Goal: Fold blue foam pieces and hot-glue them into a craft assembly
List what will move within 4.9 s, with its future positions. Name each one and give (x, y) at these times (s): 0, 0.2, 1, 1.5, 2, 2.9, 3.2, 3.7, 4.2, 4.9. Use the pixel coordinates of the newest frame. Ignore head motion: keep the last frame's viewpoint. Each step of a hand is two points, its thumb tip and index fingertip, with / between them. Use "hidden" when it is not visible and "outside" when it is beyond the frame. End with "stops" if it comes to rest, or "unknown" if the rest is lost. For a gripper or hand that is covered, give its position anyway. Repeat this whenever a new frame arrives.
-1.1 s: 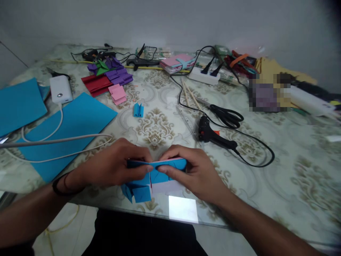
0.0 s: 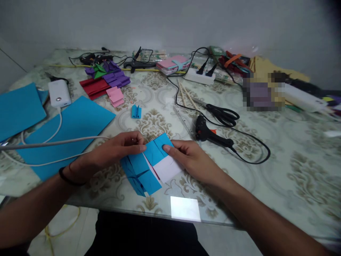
left hand: (150, 149)/(139, 150) (148, 143)/(140, 144) (157, 171)/(160, 144) (152, 164)/(158, 147) (153, 161)/(151, 155) (141, 169)/(149, 144) (137, 164)/(147, 151) (145, 155)/(148, 155) (146, 154)/(150, 155) (146, 153)/(146, 159)
right hand: (161, 146)/(166, 160) (162, 142)/(167, 153) (160, 156)/(155, 153) (160, 150)/(158, 138) (168, 143)/(164, 137) (156, 158)/(155, 151) (158, 154)/(156, 148) (151, 174)/(146, 170) (147, 181)/(141, 172) (149, 180)/(141, 171)

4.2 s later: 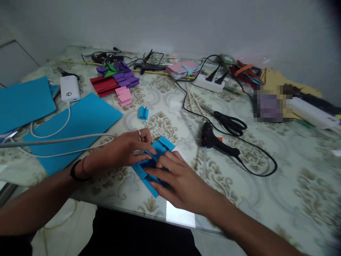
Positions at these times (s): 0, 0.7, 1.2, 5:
folded blue and white craft assembly: (153, 164) (154, 164) (154, 163) (160, 156)
left hand: (151, 155)/(155, 156) (152, 154)/(151, 160) (152, 152)/(150, 157) (103, 134)/(93, 117)
right hand: (150, 182)/(144, 172) (152, 181)/(145, 172) (155, 173)/(148, 162) unknown

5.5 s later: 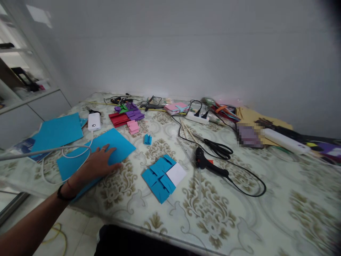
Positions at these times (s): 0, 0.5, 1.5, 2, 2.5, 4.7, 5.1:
folded blue and white craft assembly: (164, 176) (164, 176) (162, 160) (166, 143) stops
large blue foam sheet: (97, 160) (103, 183) hidden hidden (151, 161) (167, 164) (162, 183)
left hand: (120, 162)/(115, 148) (115, 151)/(109, 137) unknown

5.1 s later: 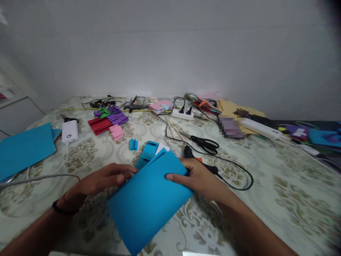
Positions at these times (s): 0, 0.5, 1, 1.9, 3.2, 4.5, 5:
large blue foam sheet: (149, 199) (148, 209) (163, 180) (160, 188) (162, 189) (162, 207) (162, 209)
left hand: (126, 175)/(138, 173) (142, 196)/(130, 200) (155, 177)/(149, 184) (138, 165)/(138, 153) (136, 163)/(137, 155) (138, 166)/(143, 156) (139, 166)/(143, 156)
right hand: (164, 175)/(164, 175) (161, 173)/(158, 157) (166, 165)/(165, 156) (159, 173)/(165, 164) (165, 163)/(165, 161) (176, 156)/(182, 165) (177, 155)/(184, 166)

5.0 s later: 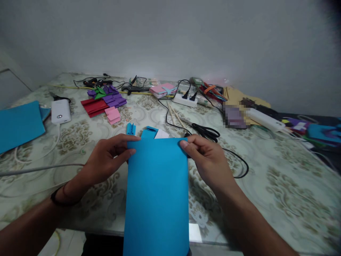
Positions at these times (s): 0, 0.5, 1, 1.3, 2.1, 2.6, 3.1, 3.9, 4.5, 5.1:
large blue foam sheet: (158, 193) (158, 195) (159, 195) (157, 194) (157, 194) (156, 176) (155, 170) (156, 178) (159, 179) (163, 183)
left hand: (136, 151)/(140, 140) (136, 153)/(140, 144) (137, 150)/(127, 163) (136, 149)/(124, 162) (136, 149)/(121, 162) (138, 150)/(128, 162) (137, 149)/(127, 161) (134, 146)/(135, 133) (134, 146)/(136, 138) (135, 147)/(138, 138)
right hand: (179, 141)/(184, 152) (177, 140)/(179, 150) (180, 141)/(180, 150) (174, 144)/(183, 157) (172, 146)/(175, 147) (170, 146)/(169, 141) (170, 148)/(168, 151) (167, 151)/(167, 157) (167, 150)/(168, 155) (169, 147)/(166, 145)

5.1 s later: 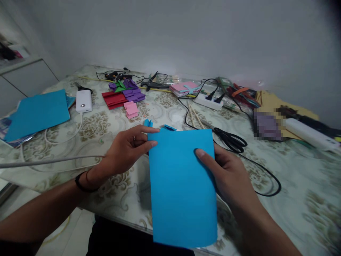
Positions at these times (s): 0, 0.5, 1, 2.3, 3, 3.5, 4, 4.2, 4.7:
large blue foam sheet: (183, 185) (183, 186) (180, 197) (177, 196) (179, 175) (175, 166) (173, 164) (172, 162) (176, 155)
left hand: (157, 143)/(160, 134) (158, 145)/(161, 136) (158, 147)/(163, 138) (158, 144)/(162, 135) (163, 153)/(157, 154) (159, 149)/(151, 157) (157, 143)/(147, 152) (157, 142)/(147, 151) (158, 145)/(152, 142)
right hand: (193, 148)/(188, 145) (200, 146)/(192, 149) (210, 145)/(219, 166) (202, 145)/(205, 159) (208, 142)/(212, 154) (199, 146)/(207, 160) (200, 145)/(198, 155) (199, 144)/(198, 155) (197, 145)/(199, 155)

